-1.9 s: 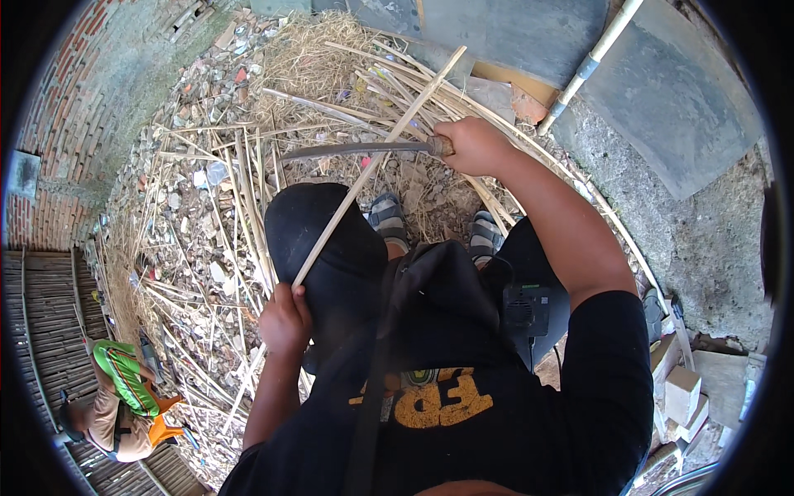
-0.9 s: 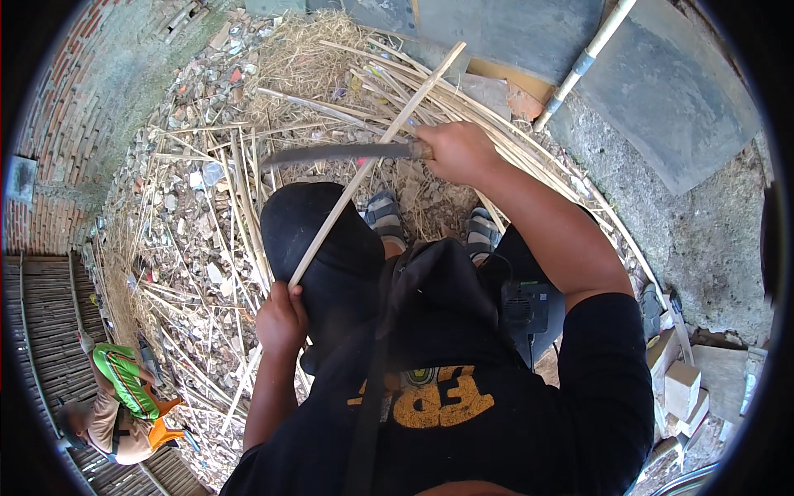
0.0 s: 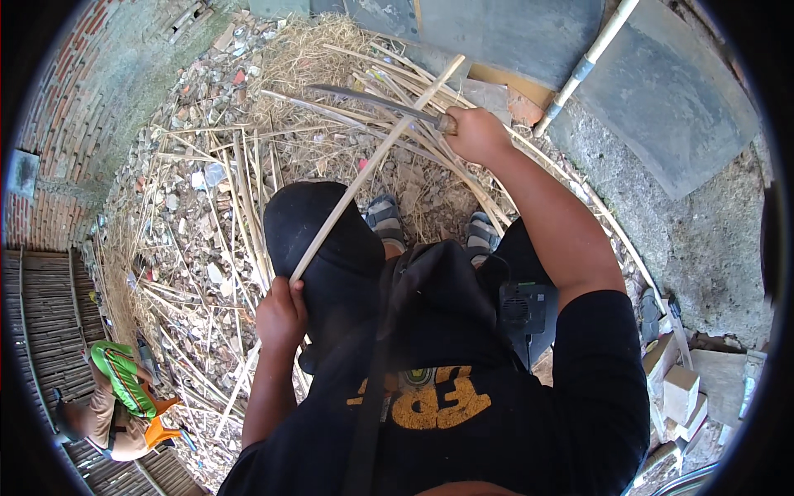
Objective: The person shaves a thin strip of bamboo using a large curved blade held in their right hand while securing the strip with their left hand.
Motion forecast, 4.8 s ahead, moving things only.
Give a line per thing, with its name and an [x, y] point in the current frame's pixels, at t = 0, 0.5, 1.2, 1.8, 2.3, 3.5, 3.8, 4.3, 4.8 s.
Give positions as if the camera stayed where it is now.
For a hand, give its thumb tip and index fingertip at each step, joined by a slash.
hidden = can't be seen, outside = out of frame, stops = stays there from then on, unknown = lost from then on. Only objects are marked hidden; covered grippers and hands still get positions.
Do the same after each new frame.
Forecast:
large curved blade with wooden handle: [390, 104] [398, 90] [392, 97] [357, 153] [364, 128] [355, 166] [353, 161] [370, 139] [356, 140]
right hand: [450, 133]/[451, 123] [457, 125]/[455, 113] [453, 134]/[448, 119] [432, 162]/[421, 148] [436, 149]/[431, 129] [431, 167]/[422, 153] [430, 164]/[421, 150] [438, 153]/[433, 139] [429, 156]/[423, 143]

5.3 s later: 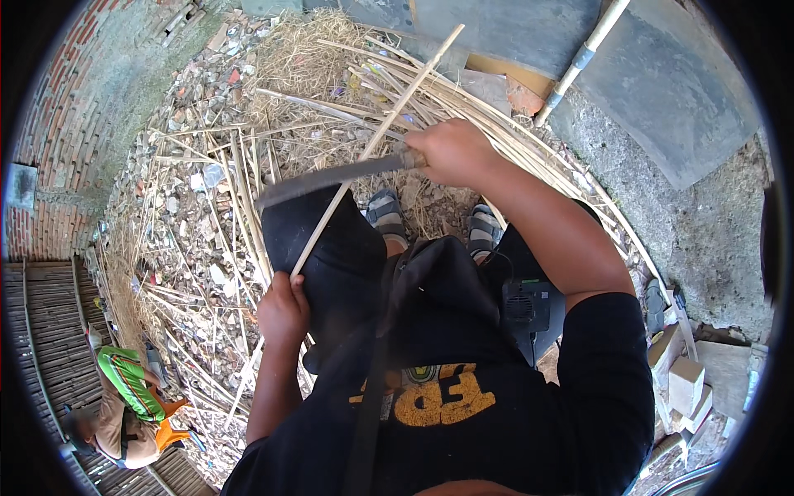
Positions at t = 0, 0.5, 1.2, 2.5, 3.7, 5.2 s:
large curved blade with wooden handle: [350, 171] [351, 169] [367, 141] [389, 90] [376, 104] [382, 90]
left hand: [298, 274]/[289, 287] [296, 276]/[289, 288] [296, 273]/[290, 287] [283, 270]/[284, 290] stops
right hand: [432, 161]/[419, 145] [431, 156]/[421, 147] [448, 149]/[440, 134] [460, 120]/[453, 109] [445, 131]/[441, 117] [452, 126]/[444, 109]

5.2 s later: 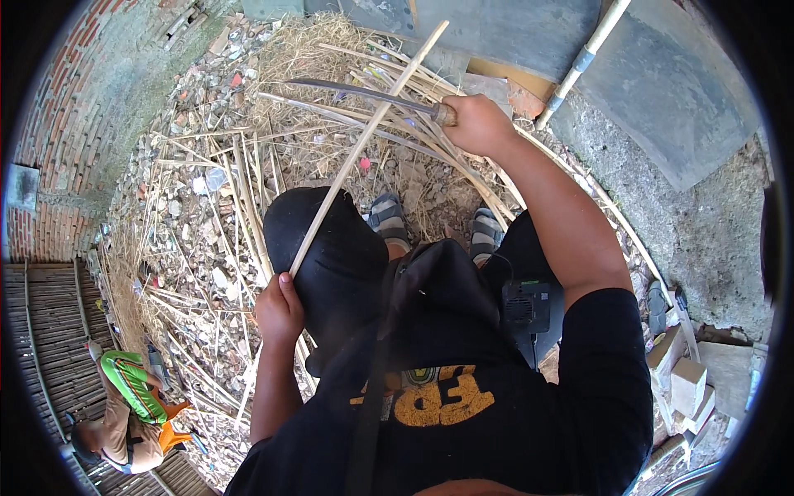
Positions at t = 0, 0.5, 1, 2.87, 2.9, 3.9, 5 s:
thin bamboo strip: [333, 193] [333, 194] [332, 202] [330, 197] [330, 197] [331, 215] [333, 200]
large curved blade with wooden handle: [380, 97] [378, 96] [380, 104] [345, 161] [346, 160] [365, 174] [356, 140]
left hand: [284, 273]/[288, 291] [283, 274]/[287, 290] [297, 275]/[284, 296] [291, 278]/[287, 298] [291, 278]/[287, 298] [291, 289]/[285, 306] [283, 280]/[279, 300]
right hand: [449, 131]/[441, 114] [448, 127]/[441, 112] [446, 133]/[441, 121] [419, 172]/[419, 153] [418, 173]/[418, 153] [430, 175]/[435, 155] [429, 151]/[428, 135]

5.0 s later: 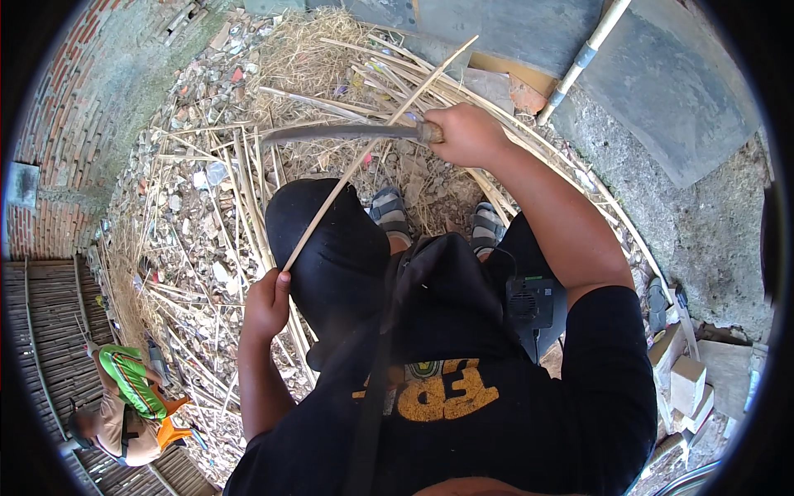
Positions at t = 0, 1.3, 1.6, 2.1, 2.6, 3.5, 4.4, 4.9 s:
large curved blade with wooden handle: [362, 130] [366, 121] [391, 100] [387, 96] [380, 125] [385, 140] [383, 88] [362, 122]
left hand: [285, 270]/[281, 289] [282, 266]/[282, 287] [284, 266]/[281, 286] [283, 266]/[281, 287] [275, 290]/[276, 308] [284, 277]/[279, 281] [284, 270]/[282, 289] [284, 278]/[279, 296]
right hand: [436, 142]/[435, 127] [441, 142]/[437, 125] [452, 128]/[453, 114] [450, 127]/[451, 107] [456, 137]/[452, 120] [453, 148]/[443, 131] [443, 118]/[441, 100] [442, 133]/[435, 115]

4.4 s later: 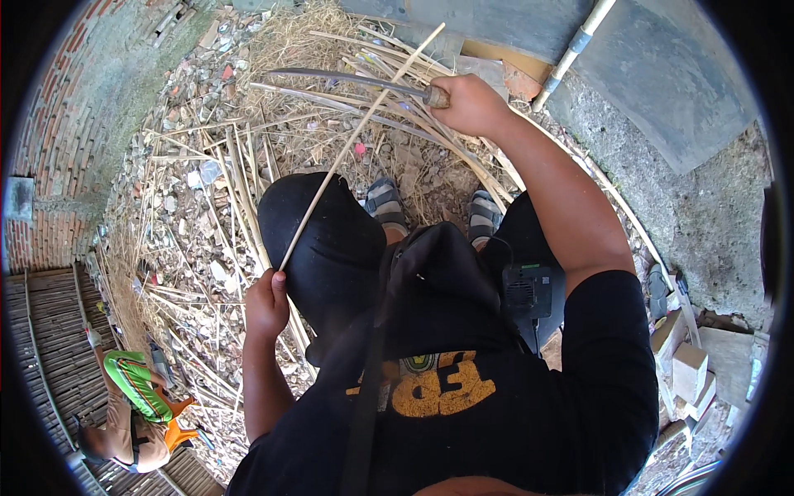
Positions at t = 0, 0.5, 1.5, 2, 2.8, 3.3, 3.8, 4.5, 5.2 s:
large curved blade with wooden handle: [367, 81] [348, 117] [382, 61] [469, 48] [399, 56] [372, 94] [359, 105] [386, 71] [454, 67]
right hand: [431, 108]/[428, 90] [430, 123]/[423, 106] [449, 91]/[444, 71] [478, 72]/[475, 59] [453, 94]/[452, 80] [444, 116]/[441, 104] [429, 124]/[427, 107] [450, 106]/[444, 87] [466, 89]/[466, 75]

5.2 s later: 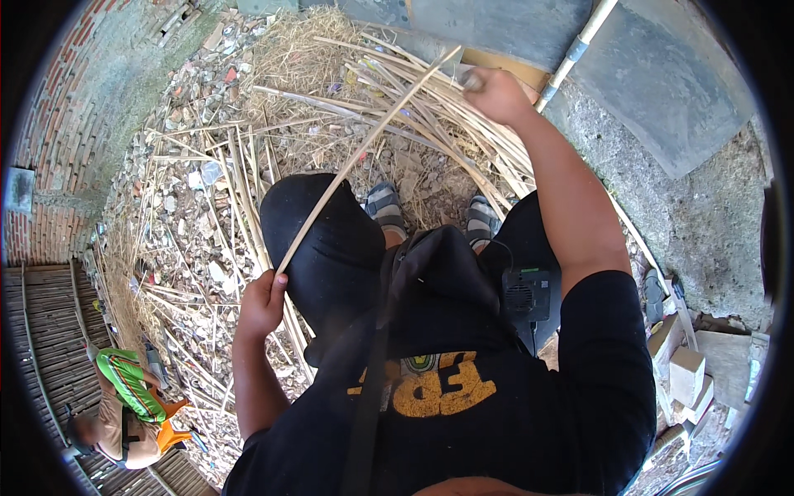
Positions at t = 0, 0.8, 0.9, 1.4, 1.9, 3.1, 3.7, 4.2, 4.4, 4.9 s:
large curved blade with wooden handle: [457, 74] [473, 34] [474, 35] [470, 35] [453, 43] [367, 121] [362, 118] [369, 105] [373, 105] [374, 91]
right hand: [468, 96]/[467, 82] [476, 79]/[486, 75] [477, 80]/[485, 76] [474, 79]/[484, 74] [463, 85]/[473, 74] [438, 135]/[432, 118] [433, 136]/[429, 122] [432, 132]/[427, 113] [436, 133]/[436, 121] [439, 122]/[438, 107]

